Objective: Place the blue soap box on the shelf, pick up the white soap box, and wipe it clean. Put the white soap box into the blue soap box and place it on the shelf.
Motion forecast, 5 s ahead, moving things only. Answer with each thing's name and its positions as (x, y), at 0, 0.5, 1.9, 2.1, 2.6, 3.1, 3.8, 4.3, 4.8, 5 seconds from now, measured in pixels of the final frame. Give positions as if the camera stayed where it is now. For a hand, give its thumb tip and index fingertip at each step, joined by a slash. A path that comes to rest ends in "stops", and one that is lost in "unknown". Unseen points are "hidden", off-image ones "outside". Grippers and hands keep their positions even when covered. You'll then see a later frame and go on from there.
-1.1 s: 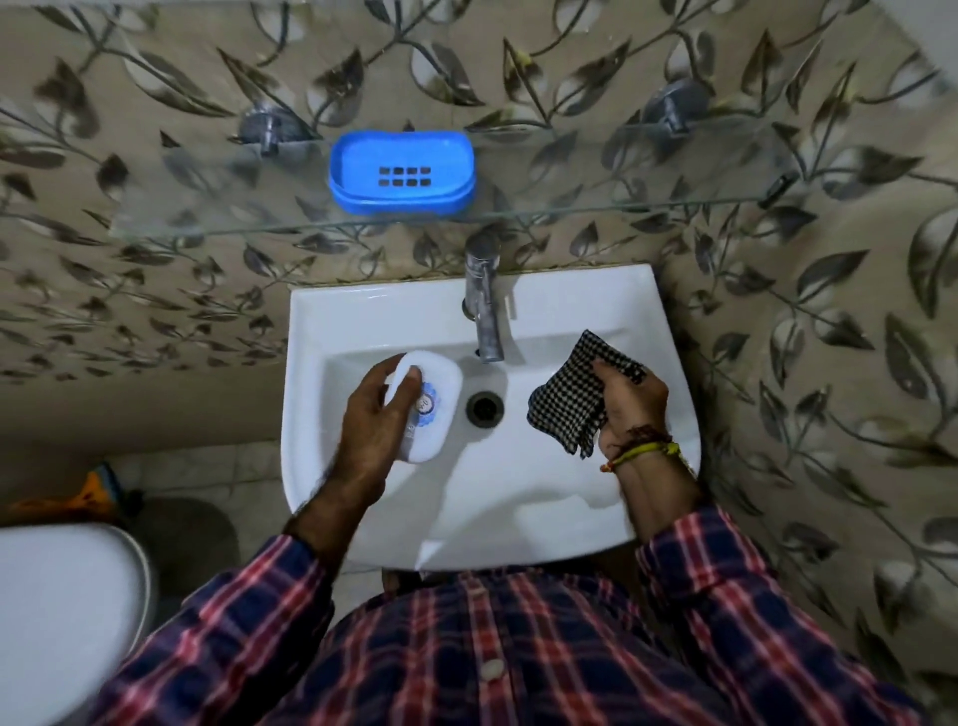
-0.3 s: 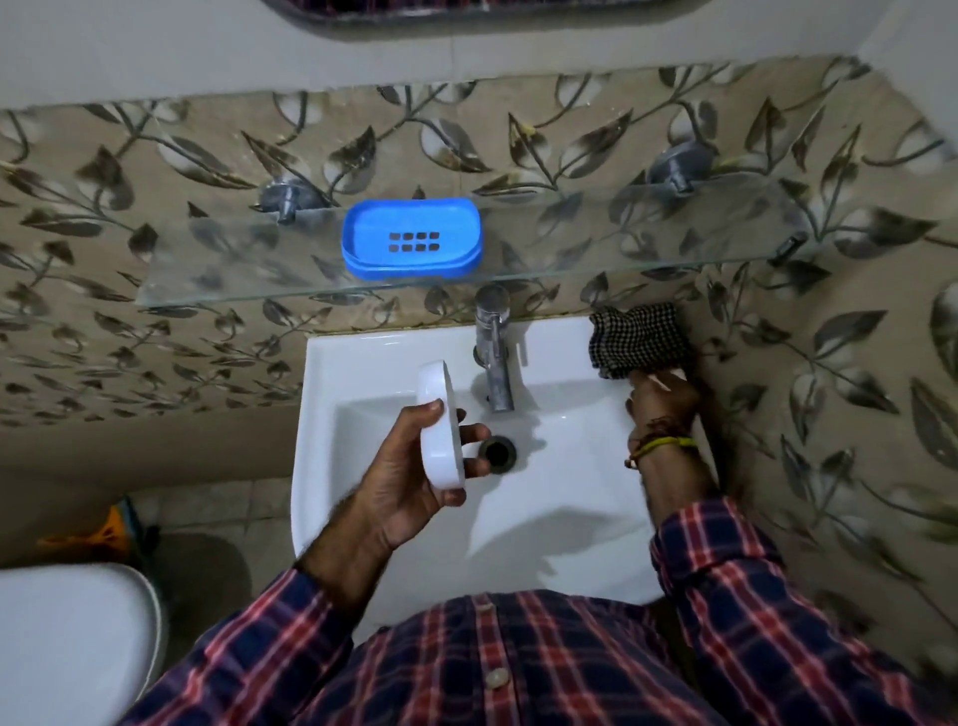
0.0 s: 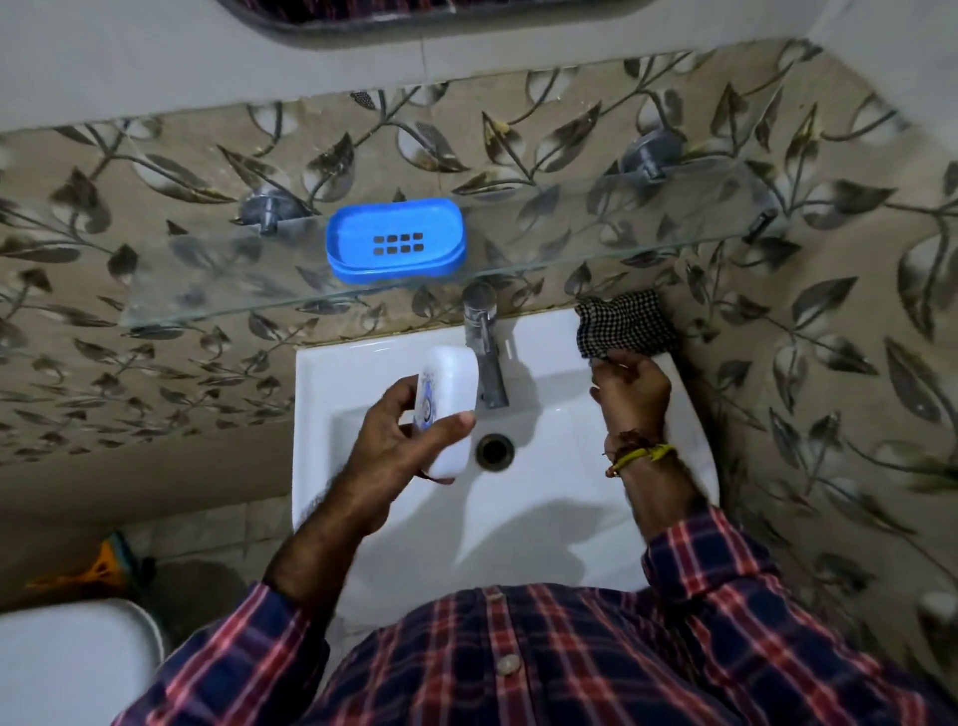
white soap box lid: (446, 410) (401, 319) (419, 345) (419, 367) (417, 390) (456, 392) (459, 232) (444, 227) stops
blue soap box base: (397, 241) (397, 241) (457, 379) (449, 397) (449, 410) (477, 411) (480, 275) (452, 273) stops
black and white checkered cloth: (624, 323) (624, 323) (624, 323) (624, 323) (624, 323) (624, 323) (624, 323) (624, 323) (528, 399) (426, 468)
left hand: (471, 419)/(449, 385) (420, 376)/(350, 271) (420, 361)/(419, 303) (421, 385)/(420, 326) (416, 406)/(414, 341) (466, 467)/(439, 341) (472, 293)/(429, 204) (442, 284)/(357, 174) (406, 411)/(393, 377) (406, 448)/(394, 421)
right hand: (593, 367)/(601, 357) (490, 266)/(512, 274) (481, 355)/(483, 307) (463, 363)/(465, 317) (462, 374)/(458, 333) (504, 366)/(491, 332) (536, 349)/(541, 331) (569, 388)/(603, 319) (543, 382)/(551, 395) (470, 434)/(469, 424)

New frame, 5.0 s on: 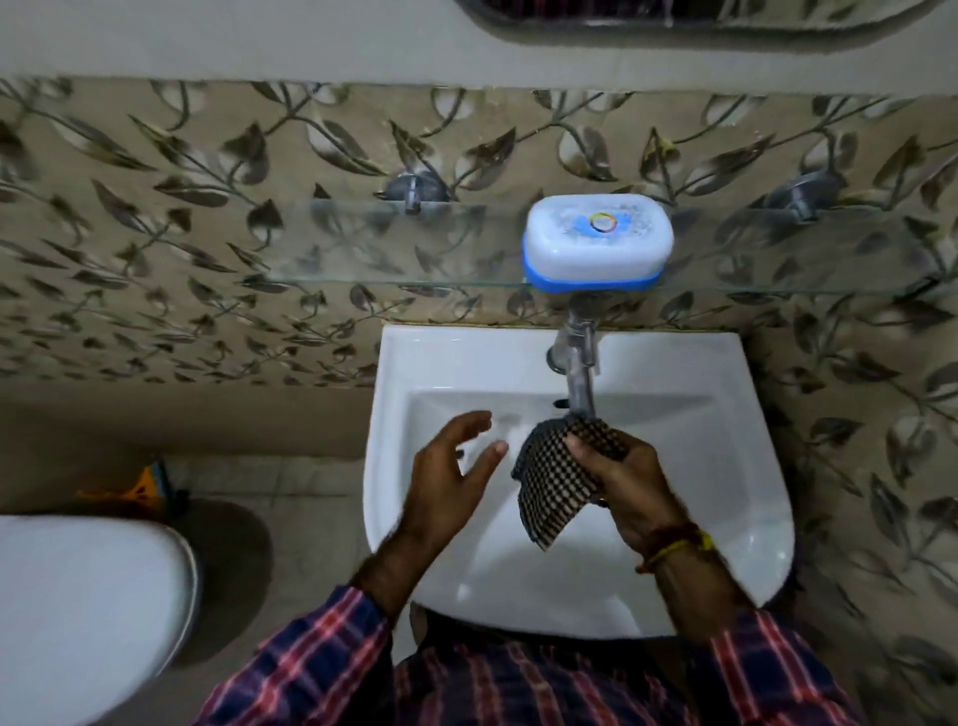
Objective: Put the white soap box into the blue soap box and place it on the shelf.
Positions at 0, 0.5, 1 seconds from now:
black and white checkered cloth: (563, 473) (465, 453) (455, 350)
left hand: (500, 442)/(490, 414) (447, 429)/(449, 431) (431, 344)/(409, 312)
right hand: (564, 442)/(563, 431) (517, 420)/(505, 412) (490, 355)/(493, 344)

